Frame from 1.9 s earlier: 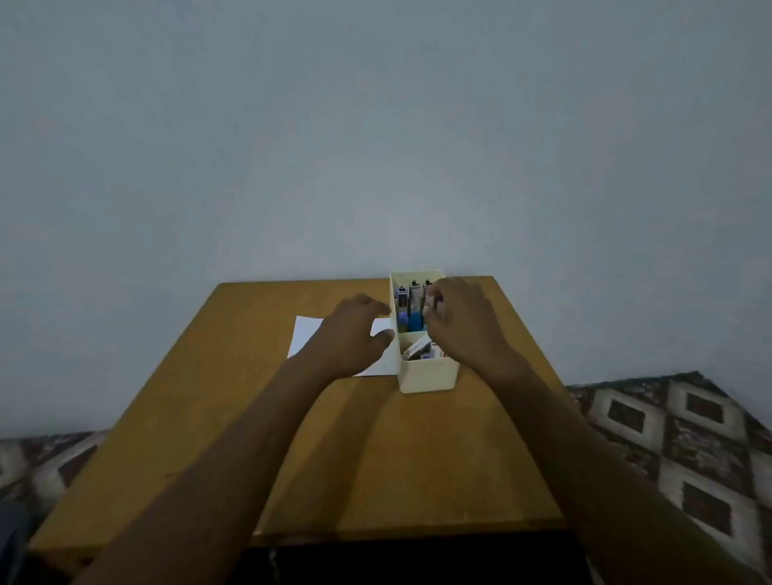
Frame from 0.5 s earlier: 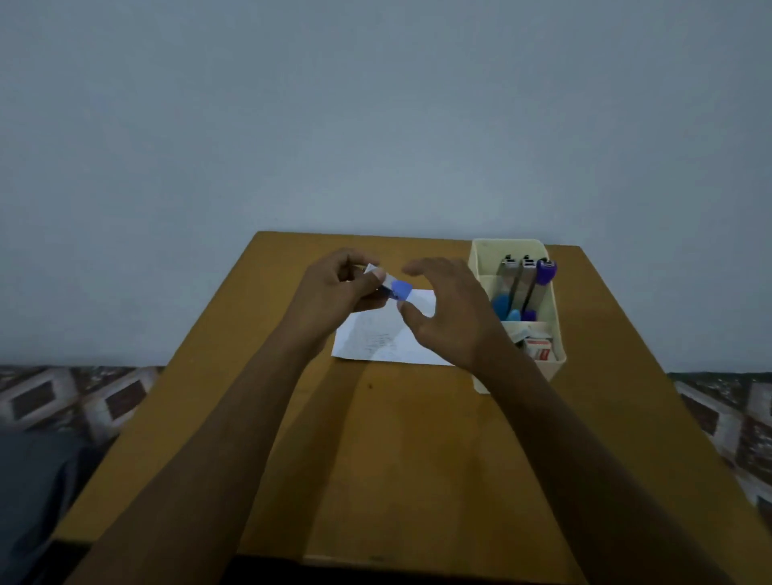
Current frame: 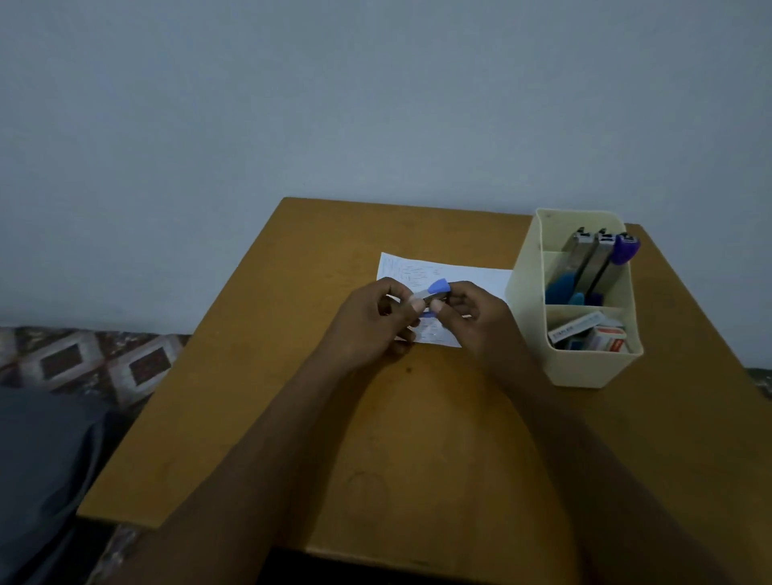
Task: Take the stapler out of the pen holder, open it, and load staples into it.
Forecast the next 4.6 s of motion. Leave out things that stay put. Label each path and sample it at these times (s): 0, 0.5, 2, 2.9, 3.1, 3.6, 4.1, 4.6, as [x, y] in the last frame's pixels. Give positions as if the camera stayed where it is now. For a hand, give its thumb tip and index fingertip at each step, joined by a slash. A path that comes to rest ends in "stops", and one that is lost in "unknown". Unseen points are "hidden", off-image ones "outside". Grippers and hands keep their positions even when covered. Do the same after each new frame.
small blue stapler: [427, 297] [459, 284] [414, 267] [450, 301] stops
left hand: [421, 298]/[414, 306] [450, 288]/[454, 281] [406, 266]/[415, 258] [446, 297]/[452, 287] [447, 300]/[453, 291] [444, 295]/[451, 284] [443, 299]/[448, 288] [451, 289]/[458, 274]
right hand: [434, 303]/[430, 289] [464, 290]/[461, 277] [445, 311]/[445, 299] [455, 297]/[456, 291] [455, 299]/[457, 296] [454, 301]/[455, 290] stops

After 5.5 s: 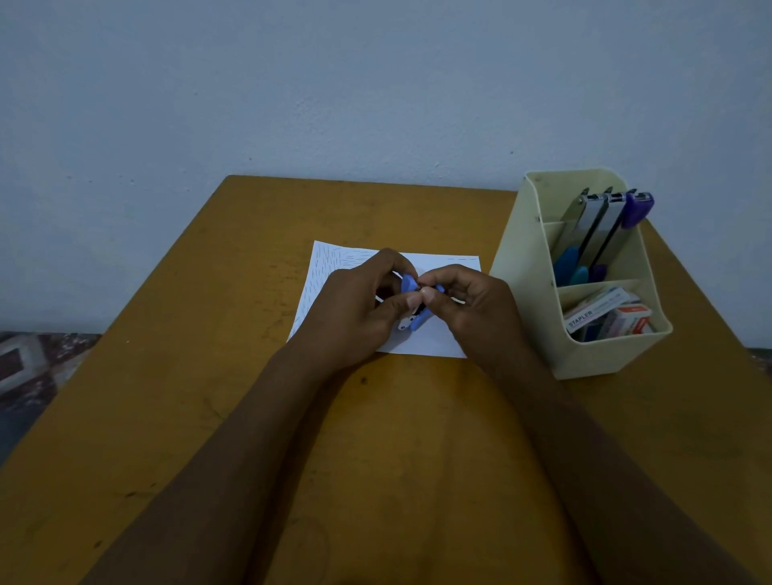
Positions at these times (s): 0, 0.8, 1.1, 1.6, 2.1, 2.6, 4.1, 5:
small blue stapler: [414, 303] [409, 283] [413, 284] [424, 283] [398, 292] [401, 293] [403, 276] [405, 272]
left hand: [420, 291]/[416, 277] [381, 280]/[380, 259] [381, 290]/[388, 289] [404, 279]/[410, 288] [394, 280]/[389, 283] [388, 292]/[395, 280] [385, 262]/[386, 297] [392, 255]/[394, 287]
right hand: [422, 291]/[416, 280] [446, 272]/[439, 269] [450, 270]/[443, 266] [441, 280]/[435, 263] [430, 285]/[431, 258] [427, 291]/[429, 263] [410, 286]/[427, 269] [419, 275]/[427, 256]

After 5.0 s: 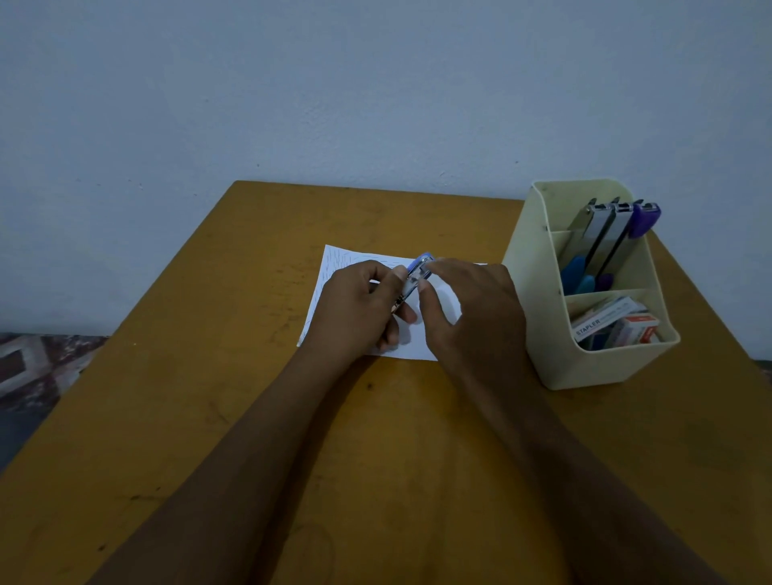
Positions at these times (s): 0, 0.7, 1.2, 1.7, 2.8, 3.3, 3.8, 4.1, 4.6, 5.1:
white and red staple box: [602, 318] [602, 318] [602, 318] [602, 318] [602, 318] [612, 313] [622, 307] [629, 256] [436, 275] [425, 296]
left hand: [400, 261]/[401, 293] [402, 262]/[398, 284] [400, 267]/[389, 276] [398, 287]/[402, 266] [403, 295]/[397, 251] [481, 268]/[485, 251] [634, 311]/[600, 289] [632, 258]/[607, 263] [426, 275]/[431, 256] [420, 327]/[419, 280]
right hand: [427, 282]/[434, 263] [422, 287]/[428, 261] [435, 291]/[442, 273] [431, 278]/[442, 274] [446, 298]/[437, 291] [560, 260]/[551, 261] [686, 300]/[664, 298] [675, 276]/[666, 255] [458, 268]/[463, 253] [449, 286]/[451, 282]

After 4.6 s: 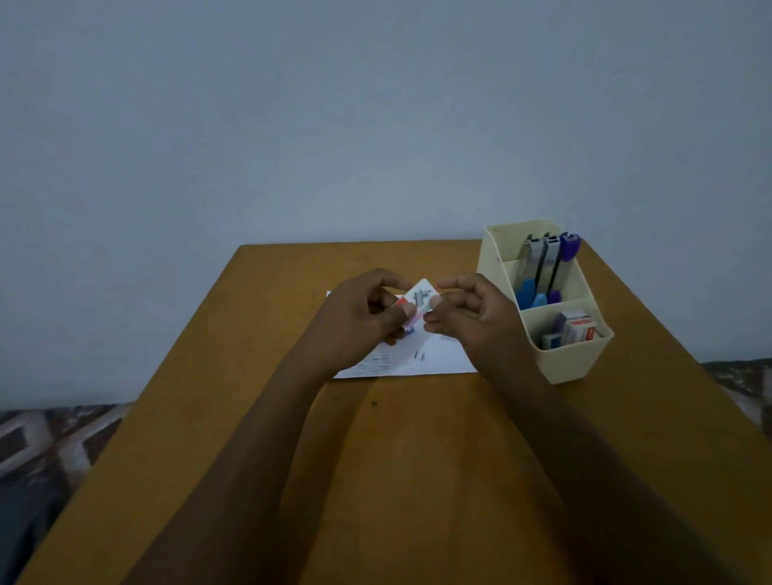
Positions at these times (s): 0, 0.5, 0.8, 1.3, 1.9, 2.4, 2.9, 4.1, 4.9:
white and red staple box: [417, 304] [412, 322] [417, 322] [416, 323] [422, 322] [427, 327] stops
left hand: [410, 304]/[412, 289] [411, 347]/[405, 310] [410, 340]/[408, 306] [404, 339]/[404, 306] [397, 328]/[403, 312] [414, 339]/[408, 319] [388, 327]/[392, 326] [397, 334]/[402, 322] [392, 325]/[399, 308]
right hand: [434, 297]/[437, 284] [430, 312]/[431, 309] [437, 312]/[431, 315] [439, 313]/[431, 317] [442, 317]/[439, 303] stops

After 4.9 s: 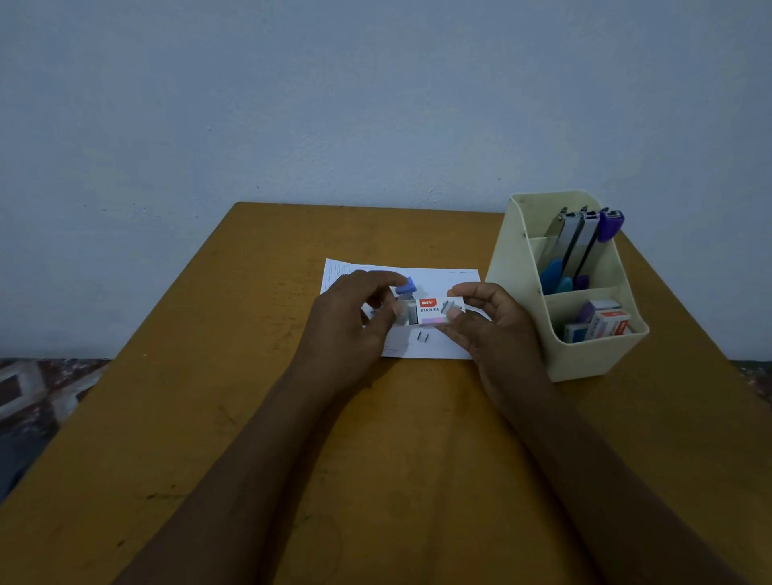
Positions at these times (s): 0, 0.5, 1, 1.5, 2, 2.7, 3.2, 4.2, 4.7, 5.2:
small blue stapler: [401, 291] [401, 291] [401, 291] [401, 291] [401, 291] [398, 297] [414, 280] [419, 304] [423, 318] [417, 320]
white and red staple box: [438, 310] [446, 306] [455, 311] [444, 319] stops
long strip of staples: [399, 305] [389, 290] [391, 294] [413, 311] [419, 316] [435, 313] [449, 279] [452, 284] [448, 287] [435, 301]
left hand: [396, 302]/[405, 283] [377, 284]/[384, 277] [378, 289]/[384, 283] [402, 308]/[409, 299] [409, 312]/[418, 304] [385, 311]/[385, 295] [391, 292]/[395, 285] [398, 292]/[396, 285] [396, 323]/[417, 302] [398, 317]/[404, 312]
right hand: [450, 302]/[451, 288] [462, 303]/[460, 277] [467, 313]/[464, 287] [420, 323]/[424, 301] [419, 325]/[419, 315] [436, 316]/[436, 308] [453, 281]/[452, 278] [454, 289]/[451, 285] [454, 294]/[447, 287] [445, 300]/[441, 285]

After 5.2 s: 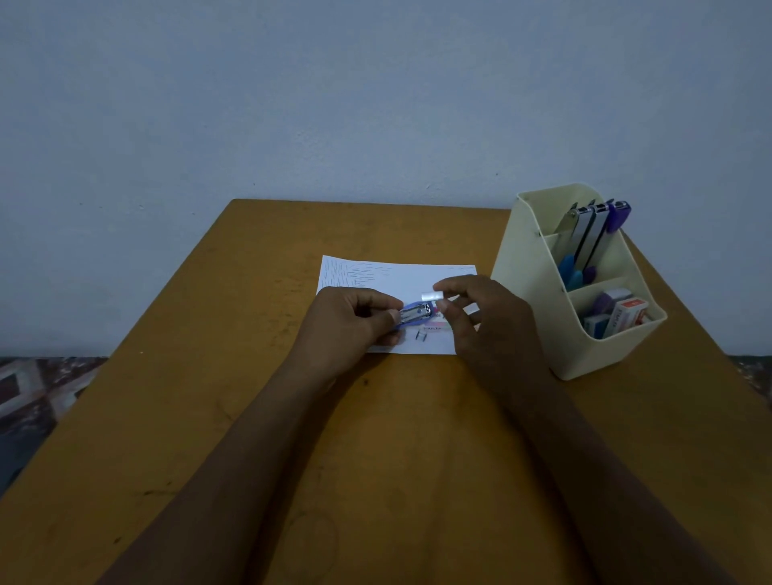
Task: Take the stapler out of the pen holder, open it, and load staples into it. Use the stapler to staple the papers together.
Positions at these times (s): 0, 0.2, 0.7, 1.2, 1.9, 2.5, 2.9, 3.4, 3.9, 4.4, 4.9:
small blue stapler: [411, 315] [409, 317] [407, 322] [409, 321] [418, 313] [372, 308] [357, 304] stops
white and red staple box: [439, 321] [439, 321] [439, 321] [439, 321] [439, 321] [439, 321] [446, 313] [443, 303] stops
long strip of staples: [432, 297] [422, 309] [417, 316] [418, 315] hidden hidden hidden hidden hidden hidden hidden
short piece of staples: [421, 335] [421, 335] [421, 335] [421, 335] [421, 335] [421, 335] [421, 335] [430, 323] [438, 312] hidden hidden
left hand: [394, 314]/[401, 308] [394, 315]/[401, 307] [394, 317]/[402, 312] [395, 312]/[403, 310] [405, 312]/[409, 309] [377, 276]/[390, 298] [359, 274]/[379, 293] stops
right hand: [442, 296]/[438, 281] [432, 312]/[428, 296] [431, 321]/[425, 304] [431, 313]/[425, 302] [431, 315]/[432, 305] [427, 322]/[424, 289] [435, 320]/[443, 291] [418, 340]/[414, 311] [439, 313]/[442, 305] [440, 301]/[437, 292] [433, 305]/[438, 287]

